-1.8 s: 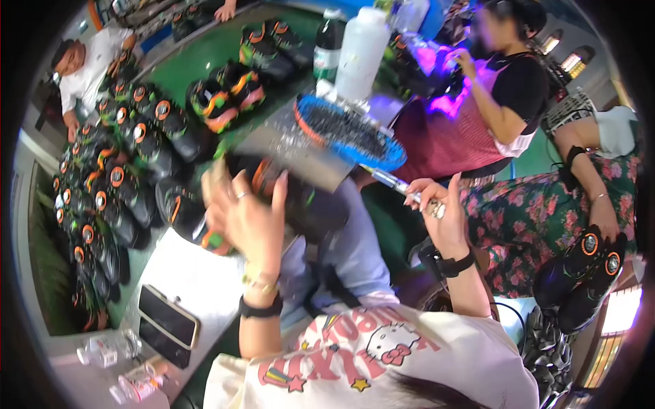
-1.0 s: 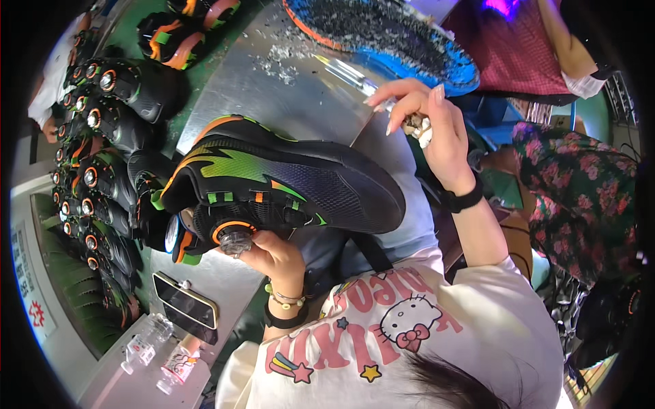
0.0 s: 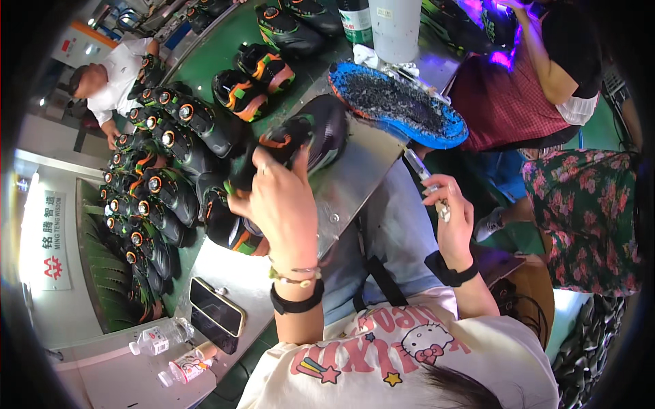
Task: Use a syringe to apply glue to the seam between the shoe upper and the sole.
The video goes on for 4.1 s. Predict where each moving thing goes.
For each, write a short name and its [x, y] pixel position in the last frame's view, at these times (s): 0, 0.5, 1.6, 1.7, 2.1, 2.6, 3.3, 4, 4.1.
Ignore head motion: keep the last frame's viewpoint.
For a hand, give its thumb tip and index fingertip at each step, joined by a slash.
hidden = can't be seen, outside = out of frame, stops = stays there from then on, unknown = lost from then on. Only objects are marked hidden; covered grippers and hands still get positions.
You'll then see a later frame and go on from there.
black sneaker with green and orange trim: [297, 141] [326, 150] [321, 133] stops
black sneaker with green and orange trim: [227, 217] [227, 217] [255, 218] [256, 217] [251, 216] [246, 227] [330, 298] [342, 259] [342, 257]
syringe with clear glue: [422, 172] [428, 168] [443, 162] [446, 159] [435, 134] [456, 147] [458, 153] [465, 158] [463, 156]
left hand: [290, 148]/[257, 164] [361, 147]/[346, 152] [256, 230]/[247, 213] [255, 235]/[247, 211] [240, 251]/[253, 210] [263, 252]/[223, 206] [346, 298]/[278, 312] [368, 288]/[370, 291] [371, 291]/[374, 293]
right hand: [452, 185]/[426, 203] [468, 188]/[434, 210] [493, 193]/[454, 211] [496, 191]/[458, 210] [485, 150]/[446, 174] [505, 140]/[465, 172] [514, 157]/[473, 181] [525, 162]/[489, 194] [523, 161]/[489, 192]

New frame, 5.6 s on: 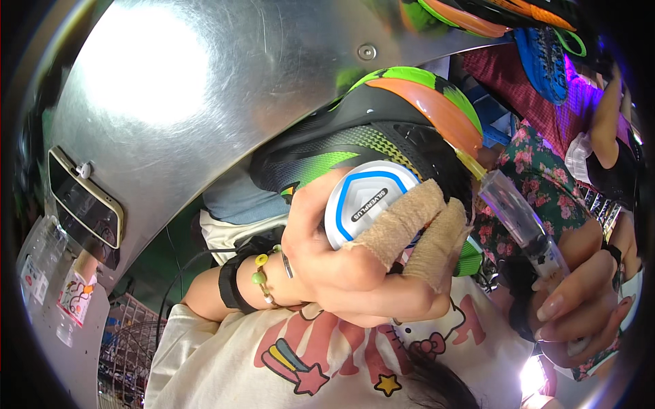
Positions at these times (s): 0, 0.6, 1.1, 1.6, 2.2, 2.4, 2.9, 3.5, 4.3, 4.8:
black sneaker with green and orange trim: [374, 148] [387, 152] [369, 154] [353, 152] [364, 145] [429, 218] [190, 80] [211, 72] [211, 57] [212, 55]
syringe with clear glue: [520, 220] [522, 233] [486, 201] [463, 205] [550, 152] [570, 83] hidden hidden hidden hidden
syringe with black glue: hidden hidden hidden hidden hidden hidden hidden hidden [579, 82] [547, 156]
left hand: [421, 231]/[431, 259] [381, 237]/[376, 273] [315, 211]/[290, 256] [325, 211]/[266, 218] [347, 203]/[353, 174] [375, 282]/[409, 299] [280, 192]/[363, 230] [328, 206]/[371, 209] [338, 198]/[385, 209] [354, 212]/[395, 224]
right hand: [586, 264]/[587, 258] [575, 241]/[570, 259] [526, 184]/[536, 192] [529, 236]/[491, 258] [576, 237]/[540, 240] [569, 140]/[543, 120] [495, 50]/[494, 32] [565, 43]/[548, 30] [621, 147]/[571, 108] [618, 246]/[576, 257]

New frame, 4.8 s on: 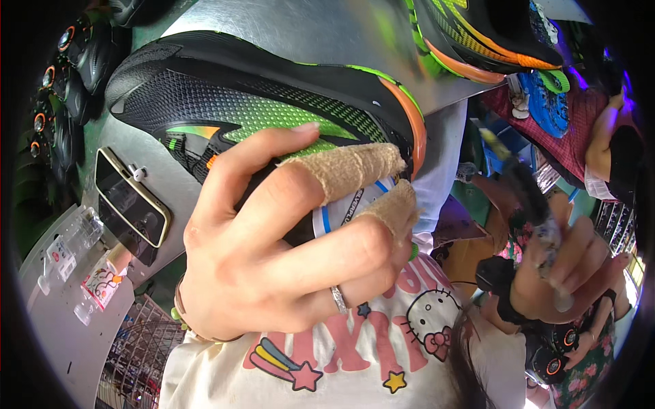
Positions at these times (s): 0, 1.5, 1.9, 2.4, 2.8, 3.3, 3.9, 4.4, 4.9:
black sneaker with green and orange trim: [268, 107] [267, 111] [272, 113] [276, 116] [270, 138] [260, 150] [255, 150] [253, 143] [247, 149]
syringe with black glue: [522, 189] [489, 192] [482, 189] [486, 201] [594, 244] [504, 176] [536, 199] [590, 152] [562, 81]
left hand: [371, 235]/[399, 243] [393, 233]/[413, 231] [358, 226]/[392, 248] [348, 225]/[387, 247] [347, 256]/[371, 261] [344, 280]/[346, 268] [311, 262]/[320, 289] [325, 243]/[350, 261] [316, 250]/[341, 269]
right hand: [611, 263]/[569, 277] [609, 285]/[593, 277] [604, 280]/[593, 265] [600, 296]/[600, 276] [580, 325]/[590, 295] [441, 307]/[424, 181] [423, 307]/[411, 215] [539, 162]/[555, 146] [548, 104]/[570, 78]

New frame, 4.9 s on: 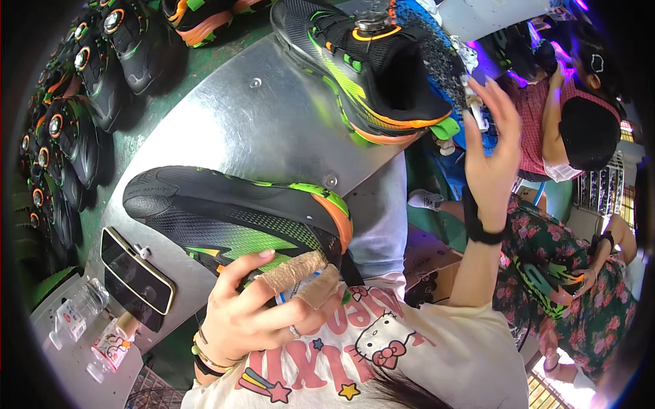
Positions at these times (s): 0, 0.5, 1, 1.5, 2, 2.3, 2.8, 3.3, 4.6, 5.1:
black sneaker with green and orange trim: [241, 217] [244, 215] [248, 213] [249, 213] [246, 207] [246, 203] [245, 200] [246, 195] [249, 187] [251, 191]
left hand: [308, 292]/[331, 301] [312, 293]/[333, 301] [315, 291]/[334, 300] [312, 294]/[335, 304] [304, 304]/[323, 305] [318, 301]/[333, 300] [314, 289]/[329, 293] [317, 287]/[335, 287] [321, 265]/[357, 261] [325, 262]/[357, 267]
right hand: [471, 118]/[483, 86] [458, 138]/[517, 104] [451, 136]/[497, 89] [480, 192]/[553, 159] [366, 306]/[380, 251] [405, 299]/[431, 225] [367, 316]/[366, 228] [479, 295]/[491, 205] [400, 196]/[400, 196] [371, 187]/[381, 175]

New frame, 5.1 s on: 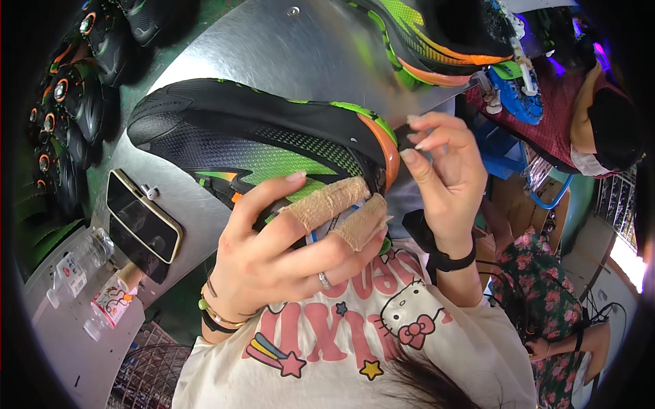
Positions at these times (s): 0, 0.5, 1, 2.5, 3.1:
black sneaker with green and orange trim: [266, 141] [269, 145] [265, 146] [318, 79] [291, 101]
left hand: [340, 228]/[375, 239] [348, 240]/[374, 240] [344, 239]/[370, 249] [233, 169]/[170, 141] [199, 141]/[164, 105]
right hand: [403, 152]/[417, 141] [390, 164]/[404, 98] [380, 158]/[392, 96] [395, 173]/[406, 160] [400, 171]/[419, 155]

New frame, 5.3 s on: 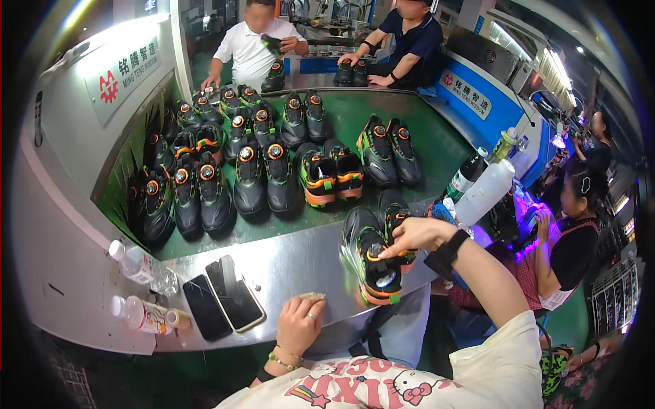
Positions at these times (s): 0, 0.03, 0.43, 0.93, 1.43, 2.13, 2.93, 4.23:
black sneaker with green and orange trim: [397, 217] [397, 217] [397, 212] [405, 70] [369, 92] [354, 100] stops
black sneaker with green and orange trim: [368, 254] [369, 253] [371, 253] [381, 81] [353, 93] [342, 96] [342, 96] hidden
left hand: [319, 308]/[324, 301] [319, 309]/[323, 302] [321, 313]/[326, 303] [326, 321]/[327, 305] [324, 335]/[323, 319] [322, 325]/[319, 310] [317, 317]/[321, 305] [312, 309]/[322, 294]
right hand: [385, 258]/[394, 251] [386, 261]/[391, 251] [399, 263]/[404, 251] [410, 58]/[412, 55] [374, 78]/[373, 79] [369, 96]/[365, 97] [378, 213]/[376, 202] [399, 305]/[402, 300]

